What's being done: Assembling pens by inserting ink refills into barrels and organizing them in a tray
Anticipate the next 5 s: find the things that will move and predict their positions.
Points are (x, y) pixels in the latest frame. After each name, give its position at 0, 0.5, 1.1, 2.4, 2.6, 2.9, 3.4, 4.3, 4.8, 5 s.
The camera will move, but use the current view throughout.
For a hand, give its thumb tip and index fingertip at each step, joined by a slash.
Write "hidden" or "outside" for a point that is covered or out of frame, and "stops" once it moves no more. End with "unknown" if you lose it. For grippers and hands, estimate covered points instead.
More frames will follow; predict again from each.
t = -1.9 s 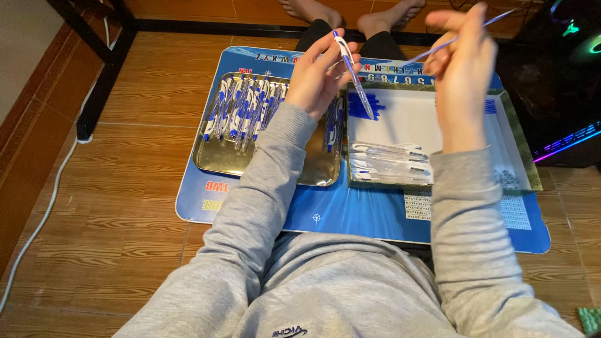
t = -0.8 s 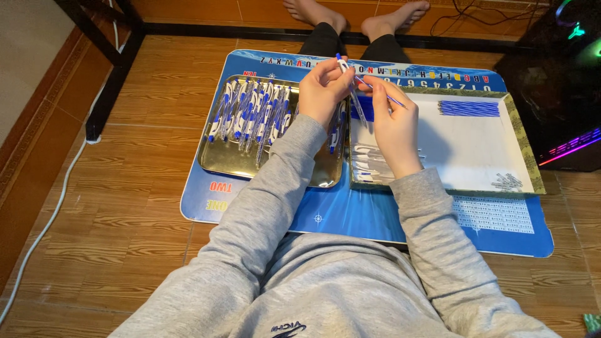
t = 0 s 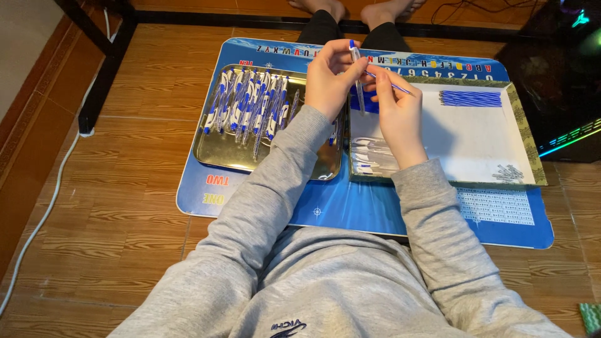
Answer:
blue ink refill: (387, 83) (393, 70) (412, 86) (426, 90) (429, 87) (431, 89) (420, 85) (407, 86) (405, 87) (402, 87)
clear pen barrel with white clip: (358, 79) (368, 77) (363, 80) (364, 86) (364, 86) (370, 85) (367, 81) (366, 93) stops
blue pen plunger: (352, 45) (372, 36) (390, 63) (396, 73) (396, 72) (400, 71) (393, 63) (386, 73) (384, 73) (379, 74)
left hand: (366, 62)/(359, 46) (376, 68)/(376, 58) (374, 83)/(368, 76) (373, 90)/(368, 83) (376, 88)/(370, 83) (377, 89)/(370, 90) (380, 87)/(371, 92) (374, 101)/(368, 95) stops
right hand: (381, 73)/(367, 68) (401, 62)/(386, 60) (389, 80)/(389, 81) (409, 67)/(402, 65) (408, 65)/(403, 65) (413, 64)/(406, 62) (398, 67)/(391, 71) (383, 73)/(384, 70) (381, 74)/(380, 71) (376, 76)/(376, 74)

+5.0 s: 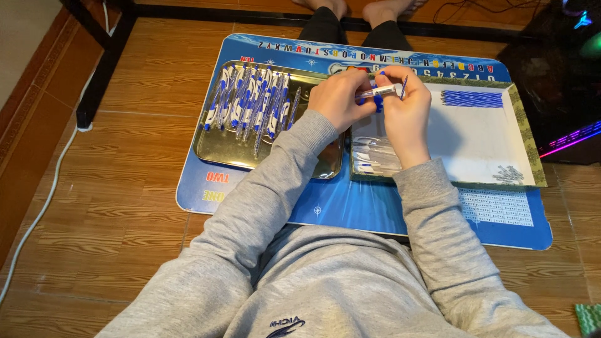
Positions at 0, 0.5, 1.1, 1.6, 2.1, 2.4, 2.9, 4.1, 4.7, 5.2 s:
blue ink refill: (405, 86) (414, 85) (416, 84) (424, 85) (523, 108) (544, 140) (419, 92) hidden (464, 62) (524, 39)
clear pen barrel with white clip: (368, 93) (363, 87) (368, 83) (369, 80) (361, 67) (354, 74) (348, 72) (353, 72) (400, 54) (469, 28)
blue pen plunger: (382, 73) (398, 68) (397, 69) (392, 79) (484, 128) (512, 155) (387, 100) (363, 92) hidden hidden
left hand: (375, 104)/(365, 95) (372, 95)/(371, 92) (375, 90)/(371, 94) (384, 83)/(371, 93) (363, 56)/(372, 65) (360, 55)/(368, 44) (355, 53)/(364, 47) (359, 57)/(370, 52) (366, 64)/(368, 59) (377, 81)/(379, 78)
right hand: (379, 75)/(379, 73) (393, 69)/(395, 68) (392, 69)/(394, 69) (406, 67)/(401, 69) (483, 111)/(486, 100) (511, 145)/(510, 141) (396, 104)/(396, 101) (360, 86)/(362, 93) (424, 54)/(420, 44) (483, 20)/(477, 22)

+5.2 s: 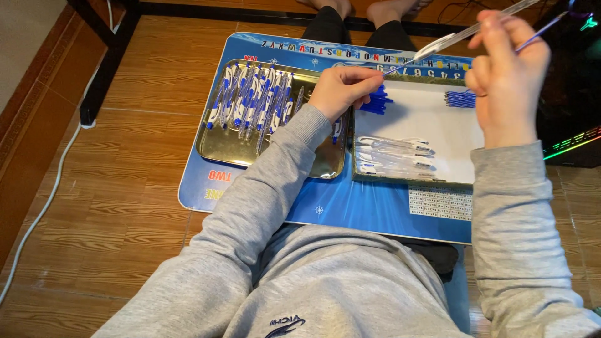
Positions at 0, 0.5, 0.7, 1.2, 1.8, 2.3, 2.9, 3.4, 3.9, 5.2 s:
blue ink refill: (531, 39) (447, 110) (441, 115) (405, 146) (402, 154) (461, 86) (523, 116) (529, 151) (533, 131) (484, 126)
clear pen barrel with white clip: (474, 28) (427, 119) (423, 119) (390, 159) (389, 162) stops
blue ink refill: (390, 71) (386, 59) (382, 57) (377, 53) (379, 52) (396, 83) (395, 80) (393, 81) (383, 88) (467, 126)
small metal spring: hidden (405, 45) (402, 40) (394, 34) (397, 35) (418, 72) (493, 125) (510, 169) hidden hidden
left hand: (381, 80)/(382, 78) (374, 73)/(376, 72) (372, 70)/(375, 70) (366, 66)/(370, 66) (367, 67)/(370, 68) (389, 91)/(388, 85) (387, 91)/(390, 91) (386, 92)/(389, 90) (385, 91)/(383, 83) (390, 96)/(397, 96)
right hand: (489, 20)/(482, 22) (423, 110)/(421, 89) (415, 118)/(422, 89) (388, 162)/(393, 160) (381, 174)/(380, 168) (428, 75)/(418, 64) (490, 128)/(491, 124) (514, 165)/(513, 170) (502, 131)/(505, 146) (483, 132)/(484, 131)

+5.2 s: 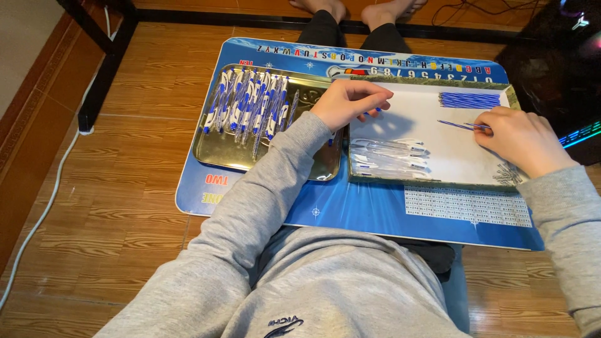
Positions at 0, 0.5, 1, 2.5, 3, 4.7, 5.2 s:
blue ink refill: (479, 126) (489, 122) (487, 116) (484, 109) (505, 60) hidden hidden
blue ink refill: (462, 126) (471, 122) (468, 113) (474, 118) stops
clear pen barrel with white clip: (294, 108) (294, 108) (294, 108) hidden hidden (338, 84) (349, 75)
blue pen plunger: hidden hidden hidden hidden hidden (368, 111) (385, 93)
left hand: (384, 97)/(391, 97) (383, 93)/(391, 96) (381, 91)/(391, 96) (331, 95)/(331, 88) (305, 100)/(311, 88) (319, 54)/(315, 43) (322, 55)/(319, 43)
right hand: (478, 131)/(479, 130) (486, 125)/(489, 121) (478, 121)/(483, 117) (474, 108)/(477, 105) (485, 57)/(475, 59) unknown

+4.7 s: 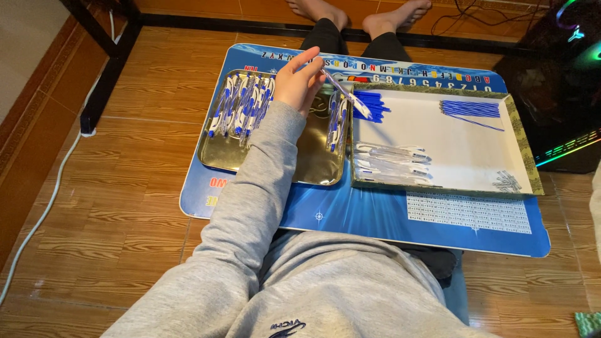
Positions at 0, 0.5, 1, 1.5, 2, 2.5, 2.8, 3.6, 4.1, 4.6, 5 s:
blue ink refill: hidden hidden hidden (451, 67) (426, 48) (386, 76) (386, 80) (398, 71) (420, 55) (405, 80) (433, 75)
clear pen barrel with white clip: (340, 89) (351, 81) (364, 66) (398, 67) (364, 89) (356, 80) (357, 80) (366, 79) (366, 78) (368, 90) (375, 93)
blue pen plunger: (369, 116) (386, 99) (400, 72) (440, 51) (380, 44) (348, 35) (347, 37) (366, 38) (373, 33) (400, 67) (408, 71)
left hand: (322, 60)/(318, 50) (325, 61)/(321, 49) (327, 57)/(324, 45) (356, 78)/(356, 69) (366, 75)/(375, 72) (353, 64)/(356, 61) (355, 65)/(354, 61) (369, 73)/(371, 68) (373, 73)/(372, 67) (382, 93)/(375, 86) (387, 98)/(379, 93)

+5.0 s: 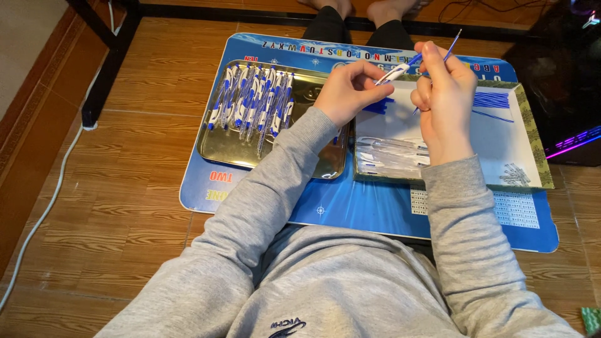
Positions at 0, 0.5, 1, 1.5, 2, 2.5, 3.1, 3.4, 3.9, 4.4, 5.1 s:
blue ink refill: (441, 64) (454, 71) (389, 82) (397, 70) (448, 57) (523, 16) (393, 129) (396, 133) (446, 63) (441, 63) (538, 151)
clear pen barrel with white clip: (380, 83) (367, 78) (351, 63) (355, 66) (412, 46) (461, 24) (388, 140) (389, 143) stops
blue pen plunger: (415, 59) (419, 77) (371, 90) (372, 91) hidden hidden hidden hidden hidden hidden hidden
blue ink refill: hidden hidden hidden hidden hidden (393, 71) (371, 54) (372, 56) (389, 75) stops
small metal spring: hidden hidden hidden hidden hidden hidden (380, 42) (380, 43) (401, 70) (404, 72) (510, 162)
left hand: (392, 89)/(384, 83) (377, 63)/(383, 64) (358, 41)/(370, 42) (357, 44)/(367, 43) (387, 74)/(389, 73) (385, 78)/(390, 81) (370, 61)/(378, 60) (371, 61)/(379, 60) (388, 77)/(390, 80) stops
right hand: (429, 45)/(417, 52) (430, 60)/(426, 63) (372, 89)/(372, 93) (377, 72)/(377, 83) (424, 43)/(419, 33) (487, 3)/(492, 22) (379, 139)/(378, 133) (380, 146)/(379, 138) (420, 59)/(412, 50) (411, 66)/(405, 58) (513, 160)/(512, 160)

